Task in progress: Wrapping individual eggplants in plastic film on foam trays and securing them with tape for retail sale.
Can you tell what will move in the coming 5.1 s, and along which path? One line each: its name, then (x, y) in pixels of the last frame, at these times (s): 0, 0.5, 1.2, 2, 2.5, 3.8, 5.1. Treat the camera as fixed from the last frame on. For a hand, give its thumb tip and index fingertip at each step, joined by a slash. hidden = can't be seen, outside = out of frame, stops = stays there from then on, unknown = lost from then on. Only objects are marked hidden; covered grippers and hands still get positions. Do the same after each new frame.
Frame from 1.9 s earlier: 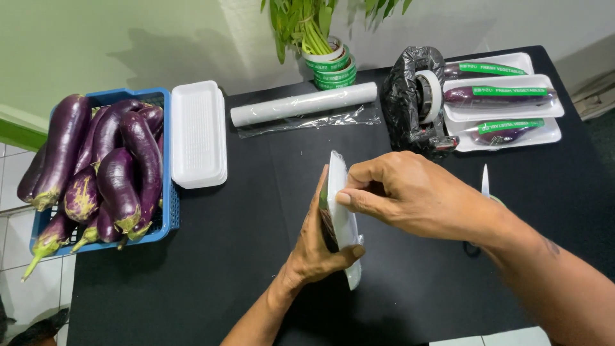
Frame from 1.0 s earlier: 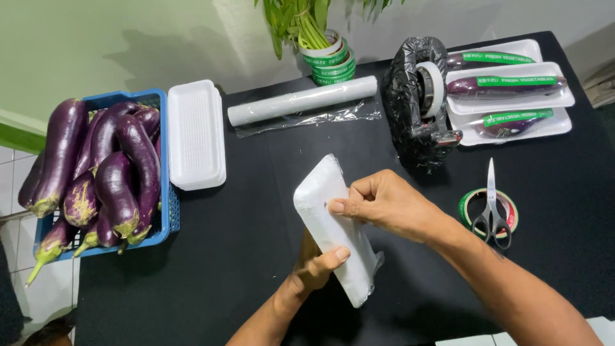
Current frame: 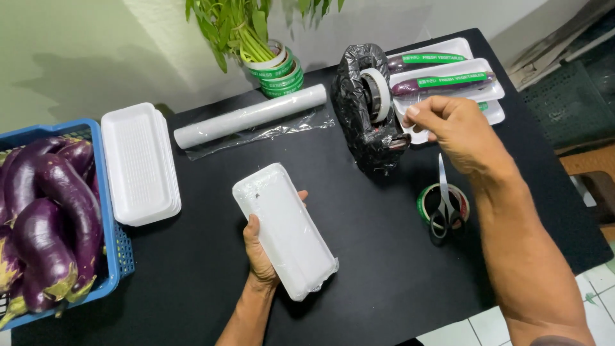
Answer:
film-wrapped white foam tray with eggplant: (285, 231) (285, 230) (294, 237) (308, 248) (311, 248) (275, 225) (276, 222)
left hand: (258, 217)/(290, 193) (258, 215)/(287, 190) (264, 224)/(308, 194) (301, 254)/(329, 199) (298, 250)/(314, 210) (237, 210)/(280, 183) (239, 200)/(279, 180)
right hand: (406, 108)/(405, 117) (402, 149)/(401, 160) (401, 153)/(402, 159) (326, 203)/(329, 221) (330, 207)/(334, 227) (404, 124)/(392, 129) (415, 142)/(414, 160)

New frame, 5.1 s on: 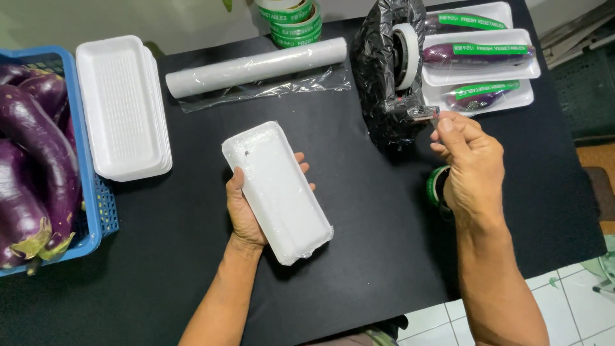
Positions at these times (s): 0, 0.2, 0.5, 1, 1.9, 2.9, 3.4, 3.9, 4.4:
film-wrapped white foam tray with eggplant: (278, 193) (278, 194) (280, 194) (281, 198) (275, 194) (301, 213) (309, 199) (293, 187) (294, 186)
left hand: (239, 165)/(283, 147) (239, 166)/(284, 147) (240, 166)/(286, 148) (243, 170)/(287, 151) (250, 174)/(304, 171) (281, 179)/(337, 188) (252, 170)/(320, 172) (249, 165)/(298, 162) (254, 167)/(301, 163)
right hand: (443, 119)/(437, 139) (416, 127)/(417, 140) (418, 123)/(423, 139) (426, 126)/(431, 135) (278, 276)/(290, 273) (324, 158)/(325, 126) (347, 148)/(345, 141) (454, 107)/(450, 89) (433, 77)/(424, 90)

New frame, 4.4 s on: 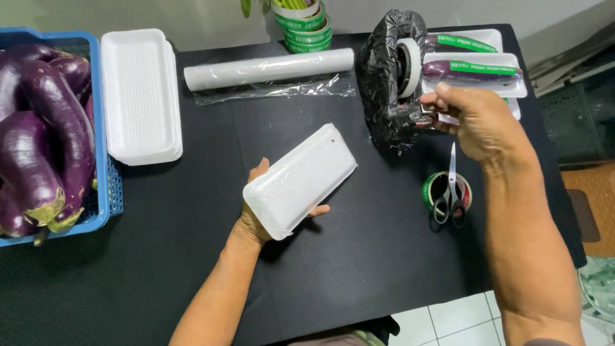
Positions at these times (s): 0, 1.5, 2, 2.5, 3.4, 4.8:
left hand: (264, 159)/(307, 160) (266, 156)/(310, 157) (269, 164)/(313, 168) (278, 168)/(316, 178) (283, 170)/(311, 187) (275, 178)/(321, 179)
right hand: (435, 86)/(425, 98) (287, 245)/(293, 246) (299, 215)/(313, 222) (312, 229)/(301, 233) (299, 226)/(302, 238) (359, 157)/(358, 140)

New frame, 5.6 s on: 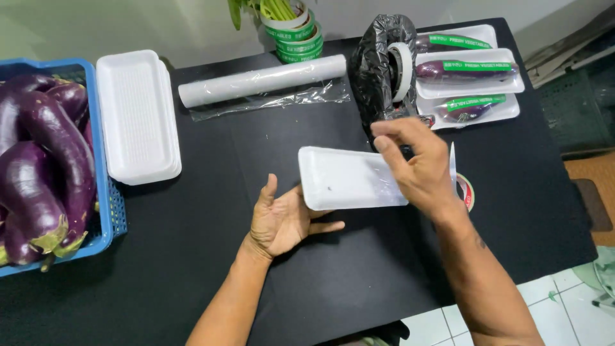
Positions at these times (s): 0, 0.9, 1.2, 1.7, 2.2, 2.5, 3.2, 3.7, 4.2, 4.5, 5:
film-wrapped white foam tray with eggplant: (357, 179) (311, 202) (313, 203) (315, 205) (316, 206) (316, 201) (315, 200) (314, 204) (319, 207) stops
left hand: (268, 175)/(326, 173) (278, 179)/(321, 186) (282, 181)/(322, 187) (288, 184)/(324, 190) (288, 186)/(324, 197) (281, 177)/(322, 186) (279, 172)/(320, 179) (287, 177)/(323, 185) (295, 182)/(327, 192) stops
right hand: (381, 135)/(376, 124) (438, 99)/(441, 93) (422, 101)/(417, 108) (437, 108)/(438, 123) (423, 128)/(428, 141) (417, 158)/(423, 169) (305, 236)/(297, 240) (307, 237)/(308, 236) (429, 103)/(434, 102) (455, 95)/(439, 96) (443, 93)/(437, 108)

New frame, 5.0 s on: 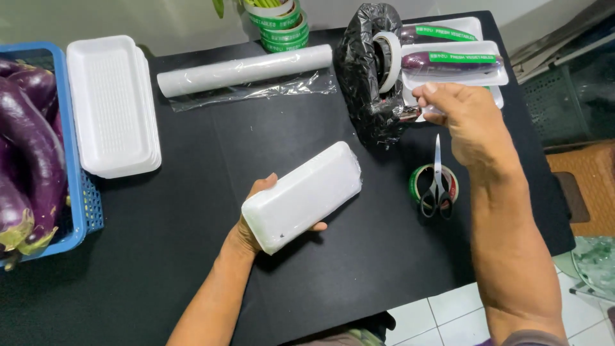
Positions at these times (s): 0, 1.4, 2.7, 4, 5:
film-wrapped white foam tray with eggplant: (302, 197) (310, 203) (306, 203) (310, 216) (292, 207)
left hand: (272, 176)/(313, 183) (267, 176)/(312, 178) (279, 187)/(319, 191) (273, 195)/(313, 189) (278, 211)/(310, 178)
right hand: (425, 85)/(420, 100) (329, 215)/(331, 220) (403, 121)/(407, 133) (361, 205)/(371, 210) (359, 124)/(403, 76)

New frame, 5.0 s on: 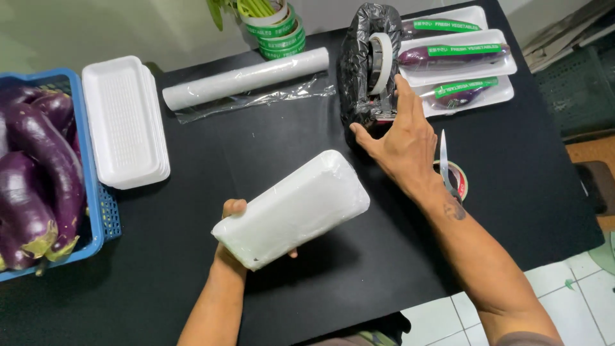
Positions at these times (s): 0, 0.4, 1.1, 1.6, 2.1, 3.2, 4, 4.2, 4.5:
film-wrapped white foam tray with eggplant: (292, 210) (290, 202) (283, 198) (307, 198) (306, 208) (296, 192) (287, 192) stops
left hand: (276, 214)/(310, 180) (278, 218)/(308, 172) (291, 227)/(308, 160) (322, 210)/(284, 164) (257, 161)/(273, 160) (234, 163)/(227, 149) (279, 231)/(249, 179) (281, 226)/(245, 177) (281, 226)/(248, 177)
right hand: (357, 124)/(398, 74) (357, 180)/(360, 165) (335, 188)/(336, 169) (328, 149)/(319, 136) (315, 153)/(302, 148) (316, 169)/(312, 149) (344, 179)/(350, 190) (423, 165)/(422, 170) (438, 175)/(448, 184)

